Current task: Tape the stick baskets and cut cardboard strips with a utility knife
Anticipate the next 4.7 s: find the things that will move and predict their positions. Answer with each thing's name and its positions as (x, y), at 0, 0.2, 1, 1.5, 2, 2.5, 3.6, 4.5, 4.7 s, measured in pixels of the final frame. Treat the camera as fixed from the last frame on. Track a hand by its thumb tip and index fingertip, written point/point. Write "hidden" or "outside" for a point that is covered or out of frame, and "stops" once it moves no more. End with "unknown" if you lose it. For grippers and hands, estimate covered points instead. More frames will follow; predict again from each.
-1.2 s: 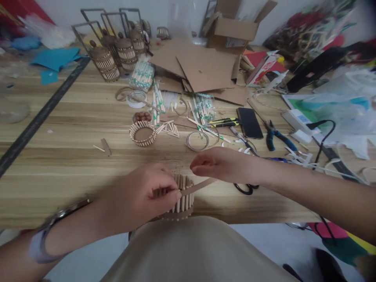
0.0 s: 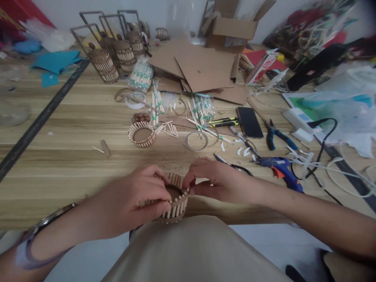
round stick basket: (172, 197) (171, 191) (178, 179) (169, 180) (172, 184) (176, 188) (180, 177) stops
narrow brown cardboard strip: (189, 190) (190, 188) (211, 181) (207, 167) (192, 183) (200, 187) (194, 190) (198, 189) (198, 188)
black scissors: (235, 168) (235, 168) (234, 174) (248, 172) (252, 171) stops
left hand: (172, 206)/(157, 221) (169, 201)/(158, 214) (178, 186)/(173, 198) (168, 181)/(159, 194) (172, 187)/(165, 200) (174, 197)/(169, 210) (181, 190)/(185, 194) (182, 196)/(181, 204) (180, 195)/(177, 203)
right hand: (187, 190)/(185, 194) (188, 187)/(184, 193) (235, 177)/(231, 170) (247, 171)/(245, 165) (192, 185)/(189, 182) (192, 189)/(184, 185) (199, 192)/(184, 186) (196, 187)/(189, 187) (195, 185)/(193, 191)

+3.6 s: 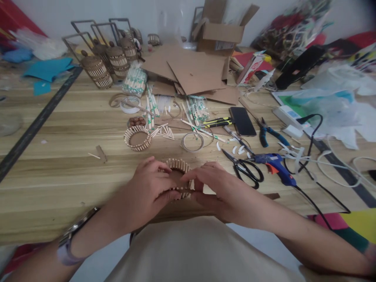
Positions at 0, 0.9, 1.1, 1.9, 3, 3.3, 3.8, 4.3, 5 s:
narrow brown cardboard strip: (191, 190) (194, 189) (194, 188) (192, 188) (194, 180) (194, 182) (194, 184) (200, 185) (196, 189)
left hand: (178, 191)/(182, 195) (179, 197)/(179, 205) (177, 196)/(175, 205) (179, 192)/(181, 201) (177, 186)/(175, 198) (177, 190)/(173, 202) (173, 194)/(171, 206) (185, 186)/(185, 195) (185, 200)/(185, 200)
right hand: (195, 192)/(180, 187) (192, 187)/(186, 188) (192, 185)/(189, 192) (197, 182)/(189, 181) (201, 178)/(196, 175) (197, 178)/(191, 177) (195, 179)/(192, 186) (196, 181)/(191, 176) (197, 186)/(193, 192)

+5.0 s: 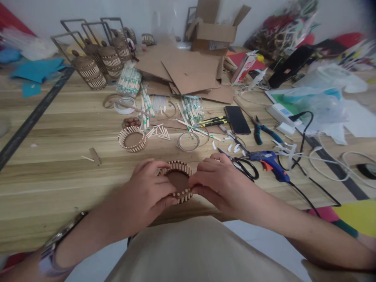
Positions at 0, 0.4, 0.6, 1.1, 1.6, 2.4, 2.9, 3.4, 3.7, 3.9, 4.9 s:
round stick basket: (177, 181) (174, 176) (172, 175) (177, 186) (177, 180) (179, 178) (180, 179) (183, 182) (181, 182) (180, 184) (158, 158)
narrow brown cardboard strip: (192, 189) (202, 186) (195, 184) (194, 186) (188, 190) (194, 184) hidden hidden hidden hidden hidden
left hand: (181, 200)/(181, 200) (179, 188)/(177, 198) (177, 190)/(175, 199) (176, 205)/(171, 216) (187, 199)/(188, 193) (182, 196)/(181, 205) (182, 199)/(185, 201) (180, 190)/(176, 203) (180, 195)/(178, 204) (180, 200)/(182, 196) (157, 170)/(157, 174)
right hand: (192, 185)/(189, 192) (196, 189)/(194, 176) (204, 181)/(203, 182) (197, 180)/(186, 183) (195, 181)/(190, 189) (198, 181)/(192, 181) (198, 183)/(194, 192) (192, 194)/(184, 183) (188, 195)/(189, 197) (191, 193)/(191, 197) (186, 183)/(179, 170)

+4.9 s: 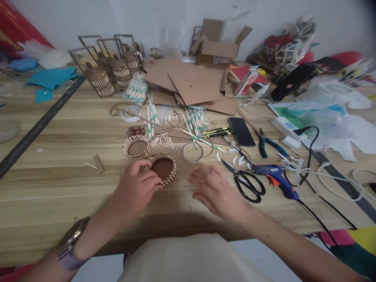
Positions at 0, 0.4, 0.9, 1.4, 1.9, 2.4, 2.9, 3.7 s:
round stick basket: (162, 169) (150, 178) (167, 166) (163, 163) (163, 163) (163, 163) (156, 158) (154, 150)
round stick basket: (137, 147) (137, 147) (137, 147) (137, 147) (137, 147) (137, 148) (128, 152) (126, 151)
left hand: (160, 182)/(160, 186) (146, 193)/(145, 197) (166, 175)/(164, 182) (151, 174)/(153, 168) (148, 167)/(152, 162) (136, 158)/(140, 162) (128, 161)/(131, 164) (148, 158)/(152, 157)
right hand: (190, 197)/(183, 183) (157, 228)/(148, 204) (198, 182)/(194, 174) (174, 186)/(175, 191) (174, 189)/(174, 193) (177, 178)/(172, 175) (161, 165)/(160, 166) (198, 152)/(195, 153)

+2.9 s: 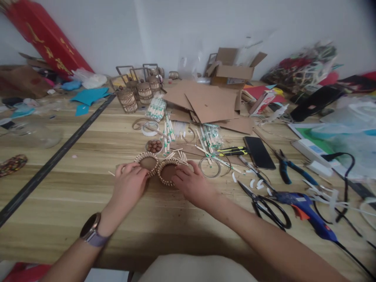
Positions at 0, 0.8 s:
round stick basket: (171, 173) (169, 164)
left hand: (146, 173)/(148, 177) (164, 172)/(167, 171)
right hand: (176, 181)/(175, 181) (213, 171)/(209, 172)

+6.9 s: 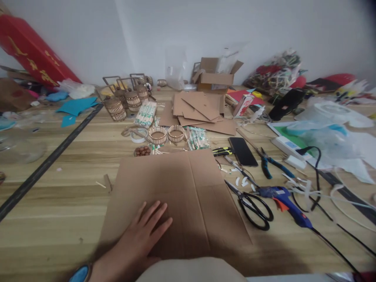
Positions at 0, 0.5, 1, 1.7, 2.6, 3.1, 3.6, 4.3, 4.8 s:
wide cardboard strip: hidden hidden (179, 149) (176, 149) (180, 186) (182, 218) (184, 221) (190, 227) (190, 227)
left hand: (155, 262)/(172, 220) (164, 180)/(168, 177) (175, 153)/(176, 148) (173, 147)/(173, 142) unknown

